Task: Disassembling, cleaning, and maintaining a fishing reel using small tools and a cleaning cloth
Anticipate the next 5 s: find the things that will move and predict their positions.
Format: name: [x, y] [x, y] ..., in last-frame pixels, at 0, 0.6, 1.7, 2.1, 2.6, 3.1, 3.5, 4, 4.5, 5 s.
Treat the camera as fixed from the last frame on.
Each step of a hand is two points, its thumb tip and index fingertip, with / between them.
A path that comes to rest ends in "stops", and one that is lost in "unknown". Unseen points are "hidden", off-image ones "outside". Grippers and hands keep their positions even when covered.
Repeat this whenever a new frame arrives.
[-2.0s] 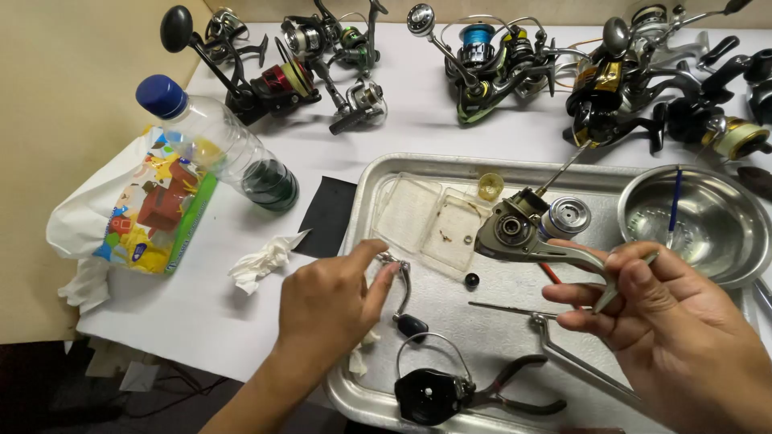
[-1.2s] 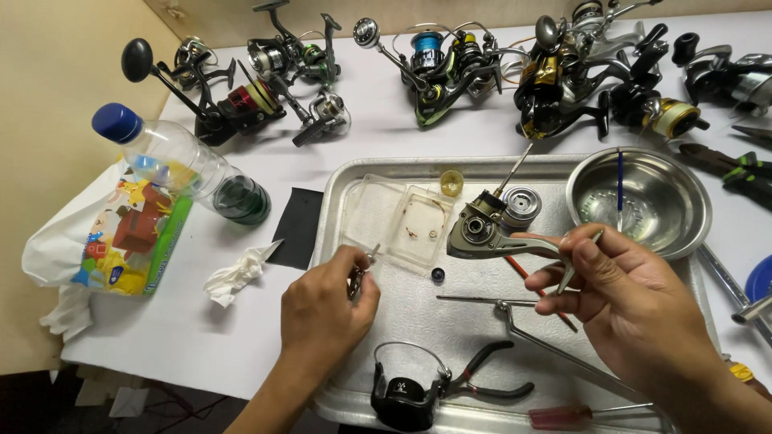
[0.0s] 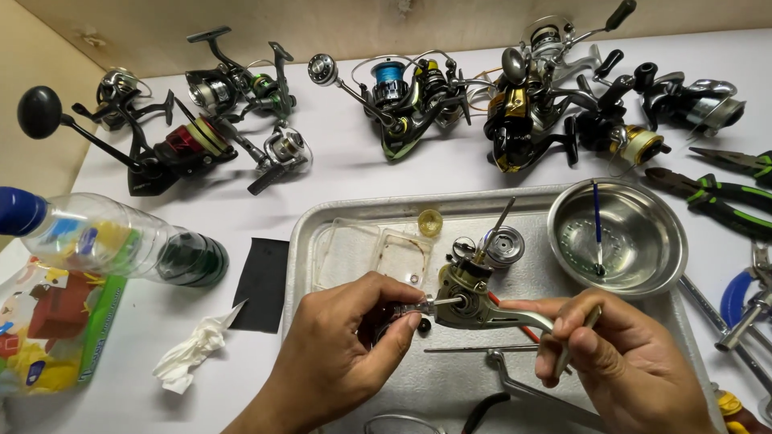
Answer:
silver fishing reel body: [466, 300] [477, 289] [483, 303] [484, 309] [499, 293] [518, 286] [511, 290] [496, 296] [469, 299] [480, 292]
reel crank handle with black knob: [398, 313] [404, 312] [436, 320] [431, 337] [431, 324] [436, 335] [438, 342] [438, 349] [410, 364] [401, 337]
left hand: [415, 319]/[418, 303] [422, 321]/[424, 301] [451, 326]/[446, 318] [453, 331]/[442, 333] [441, 321]/[425, 328] [435, 321]/[427, 315] [433, 314]/[421, 311] [432, 314]/[423, 308] [427, 347]/[418, 324] [422, 326]/[417, 317]
right hand: [578, 335]/[561, 343] [541, 390]/[533, 374] [508, 412]/[511, 391] [501, 418]/[513, 406] [522, 402]/[527, 382] [571, 405]/[573, 394] [585, 405]/[577, 386] [590, 390]/[581, 376] [595, 324]/[578, 329] [573, 362]/[563, 366]

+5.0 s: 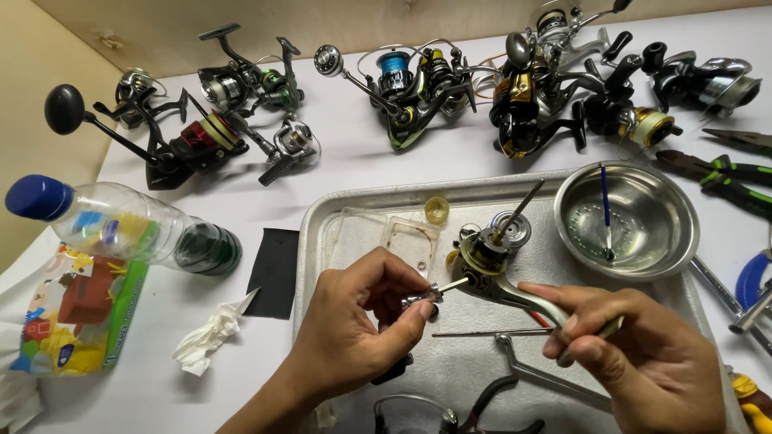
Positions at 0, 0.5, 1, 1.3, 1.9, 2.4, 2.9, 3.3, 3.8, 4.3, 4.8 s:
silver fishing reel body: [485, 274] [491, 264] [493, 261] [490, 264] [479, 281] [478, 283] [486, 305] [507, 338] [519, 336] [547, 319] [541, 317]
reel crank handle with black knob: [407, 316] [418, 329] [418, 328] [416, 323] [435, 340] [431, 334] [432, 346] [439, 374] [436, 378] [461, 331] [465, 315]
left hand: [427, 306]/[422, 297] [439, 302]/[433, 293] [434, 293]/[412, 292] [446, 301]/[430, 300] [452, 295]/[447, 303] [449, 290]/[450, 289] [452, 304]/[451, 301] [471, 330]/[467, 330] [468, 336]/[465, 331] [415, 350]/[465, 308] [447, 311]/[464, 307]
right hand: [577, 339]/[568, 344] [535, 366]/[546, 357] [537, 368]/[548, 351] [526, 372]/[537, 352] [508, 391]/[511, 376] [500, 408]/[491, 377] [560, 402]/[531, 355] [515, 357]/[497, 291] [536, 358]/[495, 297] [535, 337]/[519, 281] [527, 336]/[518, 277]

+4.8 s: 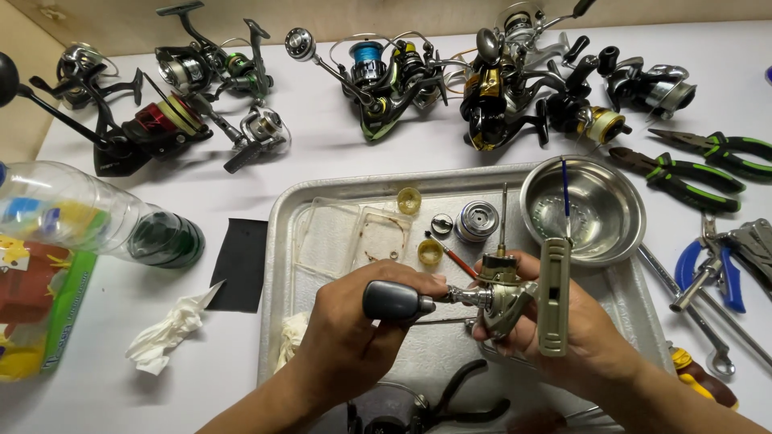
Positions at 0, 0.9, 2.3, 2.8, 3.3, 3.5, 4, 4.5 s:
silver fishing reel body: [505, 301] [492, 325] [465, 335] [465, 326] [468, 347] [463, 332] [476, 307] [496, 315]
reel crank handle with black knob: [434, 298] [416, 279] [416, 274] [414, 274] [425, 288] [418, 280] [422, 280] [435, 336]
left hand: [418, 295]/[434, 290] [418, 290]/[427, 283] [422, 283]/[426, 279] [464, 373]/[436, 270] [461, 373]/[451, 285] [465, 355]/[441, 279] [433, 296]/[445, 282] [456, 347]/[472, 346]
right hand: [492, 320]/[484, 264] [510, 332]/[476, 283] [461, 365]/[477, 308] [462, 356]/[474, 302] [479, 316]/[473, 322] [484, 301]/[467, 296] [468, 323]/[460, 273] [510, 318]/[477, 271]

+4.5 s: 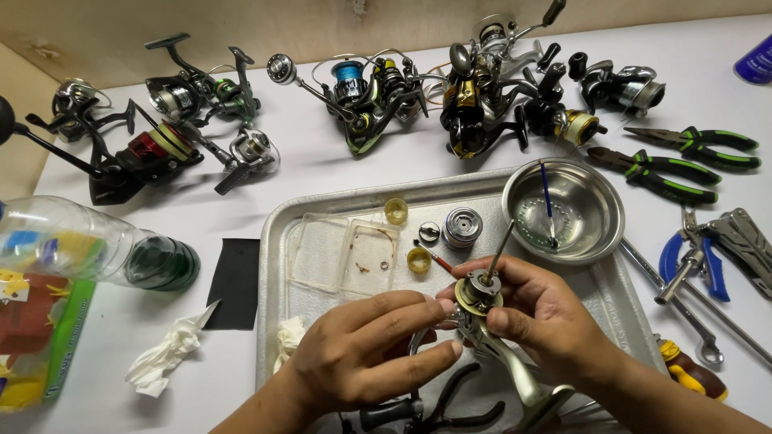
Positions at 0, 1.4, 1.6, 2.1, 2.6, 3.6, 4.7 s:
reel crank handle with black knob: [416, 341] [403, 283] [409, 305] [412, 322] [402, 283] [400, 286] [416, 351]
left hand: [437, 350]/[452, 348] [422, 309]/[413, 290] [429, 324]/[419, 302] [417, 324]/[423, 314] [422, 308]/[414, 278] [428, 313]/[419, 294] [423, 352]/[423, 352]
right hand: [491, 319]/[460, 276] [467, 353]/[462, 291] [474, 336]/[463, 282] [477, 330]/[463, 279] [468, 346]/[461, 286] [469, 344]/[461, 287] [489, 322]/[456, 282]

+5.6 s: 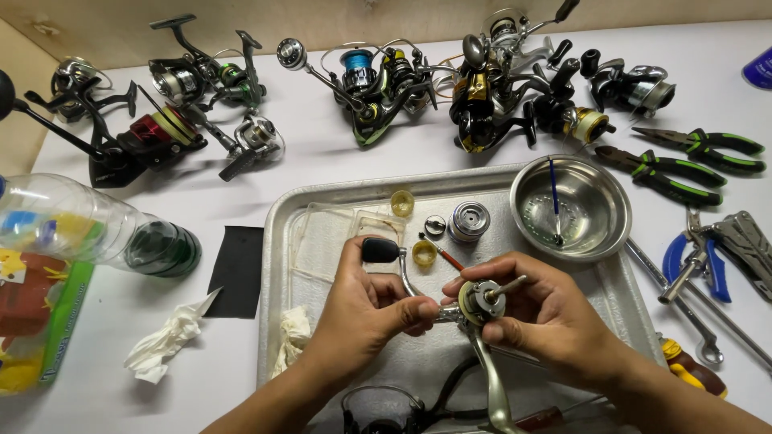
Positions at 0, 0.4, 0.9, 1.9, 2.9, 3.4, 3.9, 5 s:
silver fishing reel body: [478, 313] [497, 301] [513, 279] [491, 317] [487, 322] [489, 317] stops
reel crank handle with black knob: [405, 282] [425, 283] [446, 281] [417, 311] [406, 307] [426, 343] [411, 312] [425, 328]
left hand: [435, 306]/[395, 256] [401, 267]/[404, 245] [418, 340]/[407, 319] [379, 317]/[368, 308] [378, 286]/[370, 280] [425, 418]/[428, 404] [382, 301]/[379, 288] [396, 380]/[403, 366]
right hand: [484, 331]/[466, 282] [511, 308]/[484, 260] [526, 278]/[497, 235] [498, 299]/[467, 279] [492, 311]/[463, 295] [494, 301]/[466, 285] [491, 307]/[464, 293] [497, 303]/[466, 283]

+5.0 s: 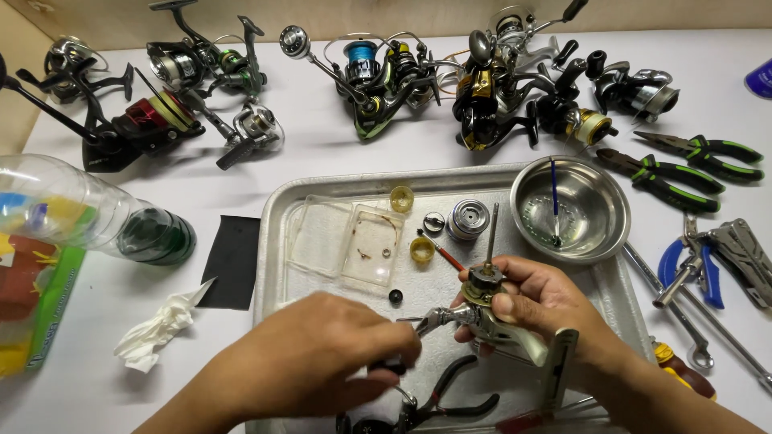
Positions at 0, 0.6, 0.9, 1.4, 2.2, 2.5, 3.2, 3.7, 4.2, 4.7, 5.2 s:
silver fishing reel body: [486, 313] [485, 313] [490, 310] [484, 317] [483, 314] [481, 319] [483, 313] [487, 309] [502, 298] [506, 284] [503, 288]
reel crank handle with black knob: [423, 325] [419, 302] [417, 316] [418, 328] [421, 338] [406, 297] [424, 322] [423, 318] [392, 286] [326, 315] [325, 318]
left hand: [393, 376]/[400, 362] [397, 284]/[387, 271] [392, 336]/[393, 303] [410, 383]/[397, 352] [413, 405]/[391, 375] [384, 281]/[380, 249] [403, 335]/[386, 292] [433, 374]/[437, 276] [401, 295]/[405, 283] [331, 287]/[335, 284] [331, 290]/[334, 291]
right hand: [497, 303]/[465, 281] [492, 301]/[465, 280] [501, 298]/[467, 274] [486, 316]/[465, 277] [489, 314]/[465, 273] [488, 319]/[461, 280] [486, 310]/[464, 275] [497, 300]/[470, 271] [506, 284]/[485, 271] [511, 278]/[502, 246] [512, 287]/[493, 239]

